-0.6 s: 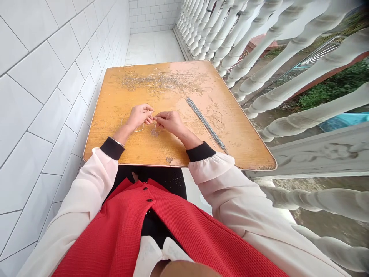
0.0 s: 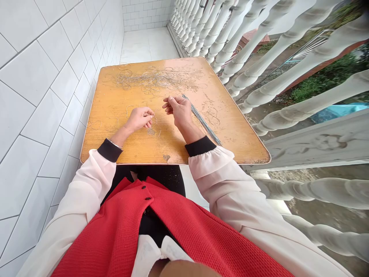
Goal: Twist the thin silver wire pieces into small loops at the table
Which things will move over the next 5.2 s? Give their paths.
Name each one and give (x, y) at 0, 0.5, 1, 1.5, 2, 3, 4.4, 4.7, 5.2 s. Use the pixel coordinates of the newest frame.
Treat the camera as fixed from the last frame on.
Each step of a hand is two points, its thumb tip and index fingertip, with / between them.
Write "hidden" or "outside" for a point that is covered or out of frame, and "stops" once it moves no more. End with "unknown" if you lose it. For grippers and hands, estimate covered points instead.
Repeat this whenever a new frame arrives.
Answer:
left hand: (152, 117)/(153, 117) (152, 115)/(154, 114) (150, 110)/(150, 111) (149, 108)/(148, 109) (156, 109)/(156, 113) (157, 112)/(156, 116) (150, 112)/(147, 115) (148, 111)/(148, 117) (146, 116)/(149, 120)
right hand: (164, 91)/(163, 102) (162, 94)/(159, 103) (152, 115)/(150, 118) (149, 112)/(150, 117) (153, 104)/(157, 108) (156, 104)/(160, 109) (153, 113)/(154, 117) (151, 117)/(153, 121) (155, 109)/(156, 111)

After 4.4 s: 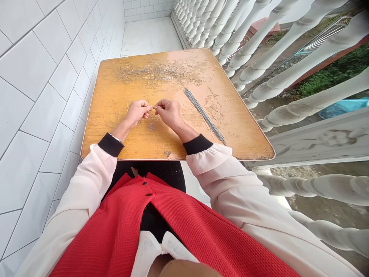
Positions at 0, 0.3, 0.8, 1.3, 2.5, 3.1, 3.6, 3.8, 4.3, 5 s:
left hand: (151, 107)/(148, 110) (149, 106)/(149, 112) (147, 111)/(150, 115) (150, 111)/(150, 117) (142, 97)/(147, 95) (142, 99)/(146, 96) (147, 95)/(149, 96) (145, 94)/(149, 94) (148, 97)/(148, 105) (149, 106)/(148, 112)
right hand: (155, 108)/(156, 112) (152, 112)/(154, 116) (156, 104)/(157, 107) (166, 96)/(163, 97) (152, 106)/(152, 108) (150, 101)/(152, 107) (150, 106)/(152, 106) (150, 107)/(152, 106) (149, 106)/(152, 108) (158, 96)/(158, 99)

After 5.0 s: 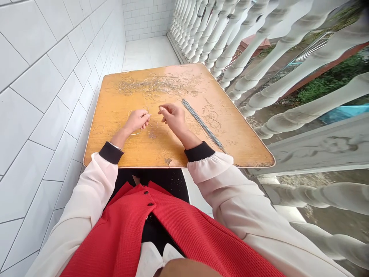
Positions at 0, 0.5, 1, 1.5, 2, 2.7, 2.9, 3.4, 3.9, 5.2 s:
thin silver wire piece: (152, 115) (157, 122) (160, 122) (155, 119) (160, 123) (160, 121) (160, 121) (155, 114) (148, 115) (162, 128)
left hand: (149, 116)/(148, 122) (153, 123)/(149, 128) (157, 123)/(154, 128) (156, 118)/(155, 125) (154, 123)/(156, 126) (156, 122)/(156, 124) (158, 123)/(157, 128) (155, 110)/(153, 117) (147, 107)/(144, 113) (160, 126)/(155, 128)
right hand: (157, 107)/(158, 110) (168, 103)/(165, 107) (168, 104)/(170, 111) (152, 113)/(156, 117) (163, 103)/(166, 109) (159, 108)/(161, 112) (161, 106)/(163, 110) (153, 112)/(157, 117) (151, 117)/(153, 119) (169, 100)/(166, 100)

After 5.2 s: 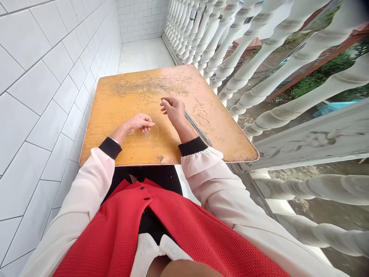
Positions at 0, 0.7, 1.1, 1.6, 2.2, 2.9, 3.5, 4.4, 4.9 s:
thin silver wire piece: (156, 127) (156, 124) (146, 115) (146, 115) (152, 120) (154, 117) (153, 117) (155, 124) (156, 123)
left hand: (154, 125)/(149, 127) (155, 121)/(151, 124) (145, 109)/(141, 114) (146, 107)/(142, 113) (152, 122)/(148, 125) (152, 121)/(153, 121) (151, 119)/(152, 122) stops
right hand: (162, 101)/(160, 100) (155, 103)/(157, 107) (148, 109)/(150, 117) (147, 121)/(150, 119) (148, 113)/(151, 116) (153, 113)/(156, 114) (150, 113)/(155, 115) (161, 99)/(162, 104) (160, 96)/(160, 102)

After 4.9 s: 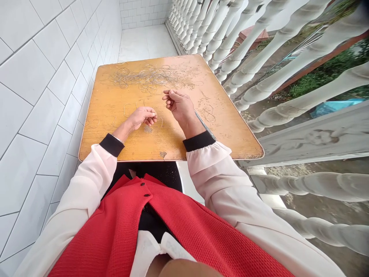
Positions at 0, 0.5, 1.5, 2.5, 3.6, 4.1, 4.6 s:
thin silver wire piece: (159, 116) (151, 110) (155, 105) (151, 113) (160, 110) (151, 111) (147, 116)
left hand: (154, 116)/(155, 118) (147, 105)/(149, 109) (153, 101)/(154, 105) (142, 119)/(145, 119) (157, 115)/(161, 117) (147, 107)/(148, 109) (147, 112)/(148, 112)
right hand: (164, 88)/(164, 94) (149, 107)/(155, 110) (153, 104)/(158, 107) (167, 109)/(164, 110) (157, 105)/(160, 110) (149, 109)/(151, 110) (142, 119)/(146, 120)

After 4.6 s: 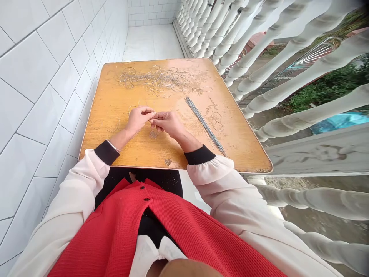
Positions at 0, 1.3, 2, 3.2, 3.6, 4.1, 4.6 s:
thin silver wire piece: (152, 119) (148, 118) (148, 116) (149, 116) (149, 115) (151, 113) (155, 109)
left hand: (153, 115)/(154, 115) (150, 102)/(148, 108) (150, 100)/(148, 106) (151, 110)/(148, 110) (149, 109)/(148, 111) (148, 112)/(148, 112) (150, 117)/(152, 115)
right hand: (147, 122)/(151, 124) (147, 117)/(147, 118) (146, 114)/(150, 122) (145, 115)/(148, 122) (146, 113)/(151, 123) (152, 109)/(153, 113) (163, 97)/(159, 101)

